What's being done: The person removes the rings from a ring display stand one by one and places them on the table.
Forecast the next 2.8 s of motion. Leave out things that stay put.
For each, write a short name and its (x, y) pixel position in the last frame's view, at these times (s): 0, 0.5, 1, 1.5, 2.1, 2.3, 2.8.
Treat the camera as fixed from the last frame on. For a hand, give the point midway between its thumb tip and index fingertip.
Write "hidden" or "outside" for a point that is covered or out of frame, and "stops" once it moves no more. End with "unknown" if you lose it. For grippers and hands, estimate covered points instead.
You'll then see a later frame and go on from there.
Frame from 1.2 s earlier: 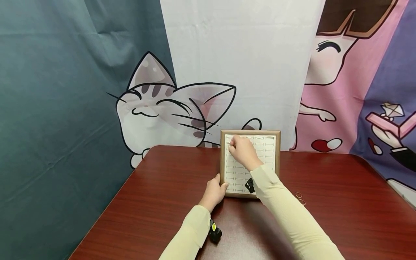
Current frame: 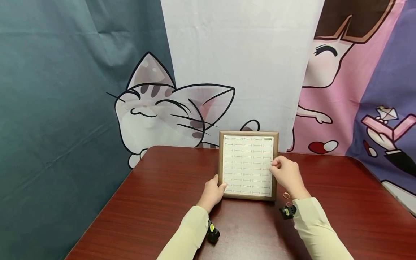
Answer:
thin gold ring: (271, 162) (292, 180) (303, 196) (301, 208) (300, 211) stops
right hand: (274, 168) (296, 185) (306, 202) (308, 216) stops

